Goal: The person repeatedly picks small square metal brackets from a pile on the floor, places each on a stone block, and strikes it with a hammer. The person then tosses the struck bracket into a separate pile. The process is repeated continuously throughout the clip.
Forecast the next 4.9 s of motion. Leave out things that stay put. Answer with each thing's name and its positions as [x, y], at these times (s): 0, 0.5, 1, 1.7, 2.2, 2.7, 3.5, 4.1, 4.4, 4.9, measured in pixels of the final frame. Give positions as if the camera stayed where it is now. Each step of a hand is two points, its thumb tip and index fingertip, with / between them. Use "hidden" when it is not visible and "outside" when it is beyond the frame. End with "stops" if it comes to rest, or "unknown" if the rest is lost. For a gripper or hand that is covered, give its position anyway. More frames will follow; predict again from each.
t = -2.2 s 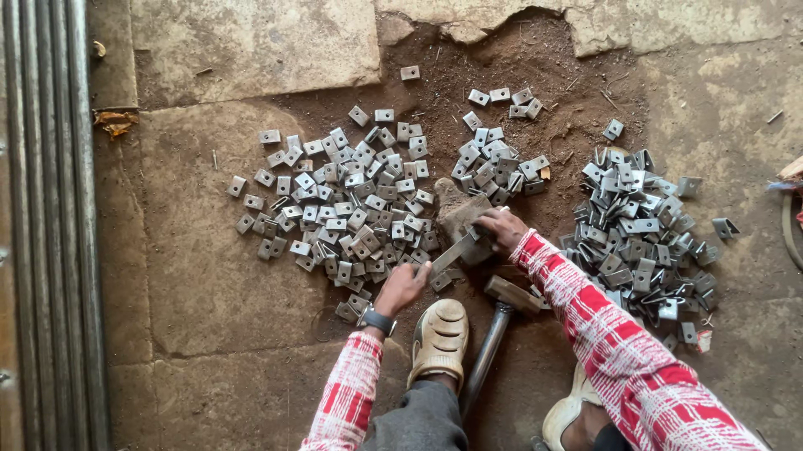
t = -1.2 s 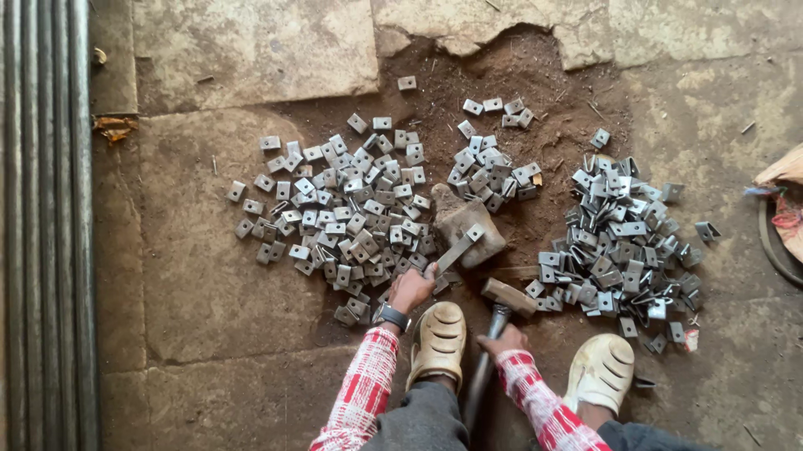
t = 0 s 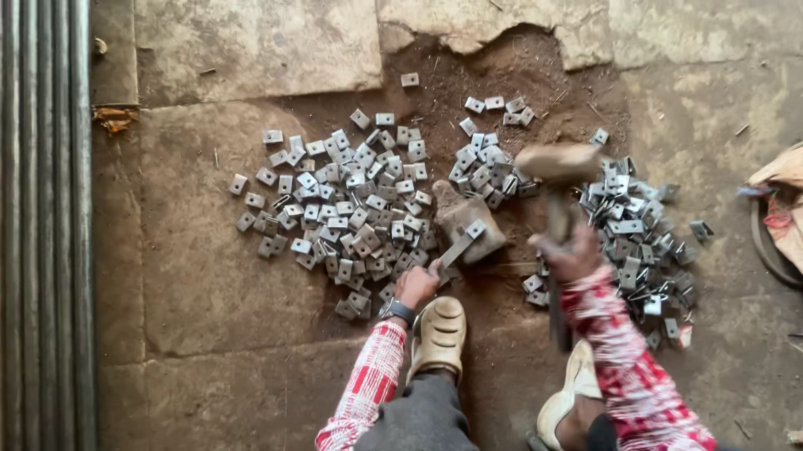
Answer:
sledge hammer with metal handle: [558, 207] [515, 243] [553, 233] [509, 248] [503, 323] [505, 313] stops
flat metal bar: [454, 251] [453, 253] [457, 255] [457, 252] [469, 225] [455, 239] [422, 265] [464, 251] [457, 246] [458, 242]
small square metal bracket: [476, 229] [475, 232] [481, 232] [490, 213] [497, 199] [503, 195] stops
small square metal bracket: [600, 138] [600, 138] [600, 138] [600, 138] [600, 138] [600, 138] [628, 137] [497, 221] [485, 222] [483, 222]
left hand: [438, 260]/[427, 278] [439, 260]/[425, 279] [442, 262]/[428, 279] [442, 256]/[428, 274] [453, 253]/[444, 254] [432, 269]/[429, 273] [398, 306]/[409, 295] [440, 271]/[434, 271] [439, 252]/[436, 260] [437, 250]/[423, 271]
right hand: [538, 239]/[555, 209] [502, 268]/[528, 238] [513, 248]/[539, 222] [503, 273]/[520, 249] [498, 342]/[509, 332] [567, 225]/[582, 229] [617, 136]/[621, 141] [499, 230]/[497, 212] [492, 229]/[482, 212] [491, 231]/[491, 214]

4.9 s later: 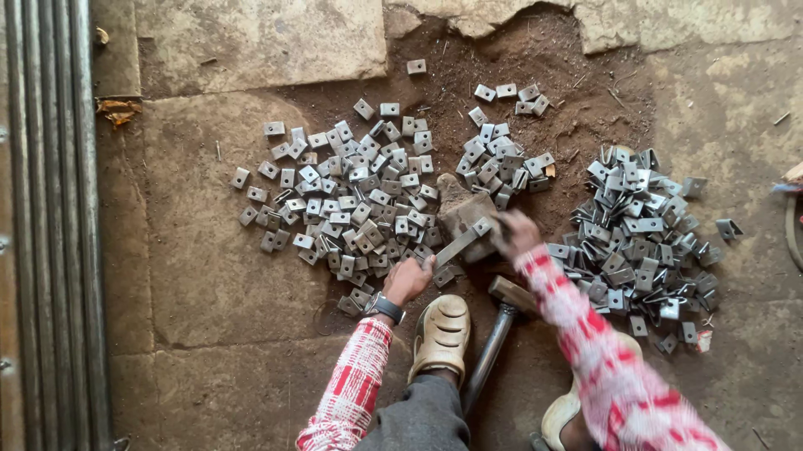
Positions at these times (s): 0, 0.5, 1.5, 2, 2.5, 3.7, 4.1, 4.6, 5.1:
sledge hammer with metal handle: [502, 323] [505, 326] [506, 241] [612, 214] [619, 204] [513, 316] [505, 320] [489, 317] [489, 317]
flat metal bar: [455, 247] [456, 249] [451, 249] [455, 249] [458, 249] [458, 239] [457, 241] [402, 270] [406, 311]
small square metal bracket: [482, 227] [480, 229] [479, 227] [479, 226] [482, 225] [484, 213] [479, 216] [441, 262] hidden
left hand: [432, 256]/[419, 276] [433, 258]/[422, 278] [435, 261]/[424, 276] [437, 262]/[427, 280] [437, 262]/[427, 278] [442, 262]/[432, 269] [439, 269]/[427, 269] [356, 288]/[340, 283] [364, 309]/[364, 298]
right hand: [491, 234]/[492, 216] [491, 325]/[508, 327] [495, 268]/[516, 241] [528, 231]/[564, 201] [562, 238]/[595, 211] [497, 342]/[514, 331] [501, 325]/[513, 309] [761, 272]/[756, 247] [729, 357]/[712, 320]

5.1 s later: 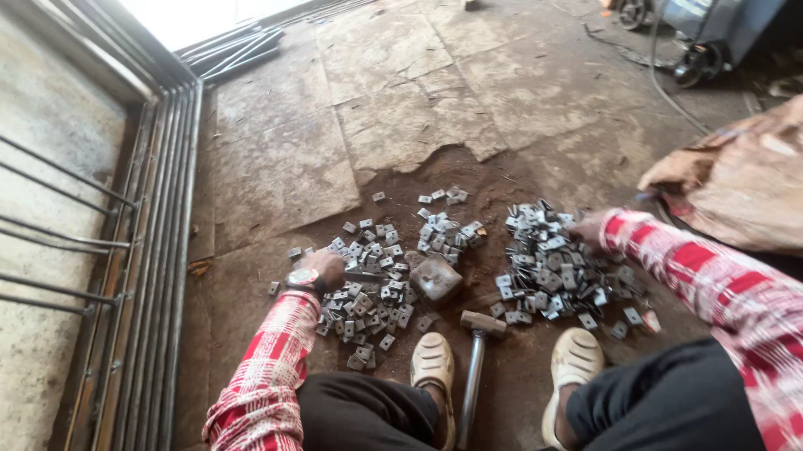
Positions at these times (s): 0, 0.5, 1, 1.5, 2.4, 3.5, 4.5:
flat metal bar: [365, 276] [384, 247] [411, 215] [429, 251] [372, 239] [392, 268] [402, 259]
small square metal bracket: hidden hidden hidden hidden hidden [494, 231] [420, 247]
left hand: [337, 273]/[339, 273] [358, 251]/[349, 257] [410, 240]/[401, 241] [407, 245]/[398, 241] [354, 265]/[353, 272] [378, 287]/[376, 296] [389, 266]/[395, 282]
right hand: [589, 252]/[570, 237] [561, 241]/[548, 224] [589, 238]/[579, 222] [553, 243]/[534, 228] [546, 240]/[540, 231] [485, 239]/[494, 231] [429, 250]/[418, 239]

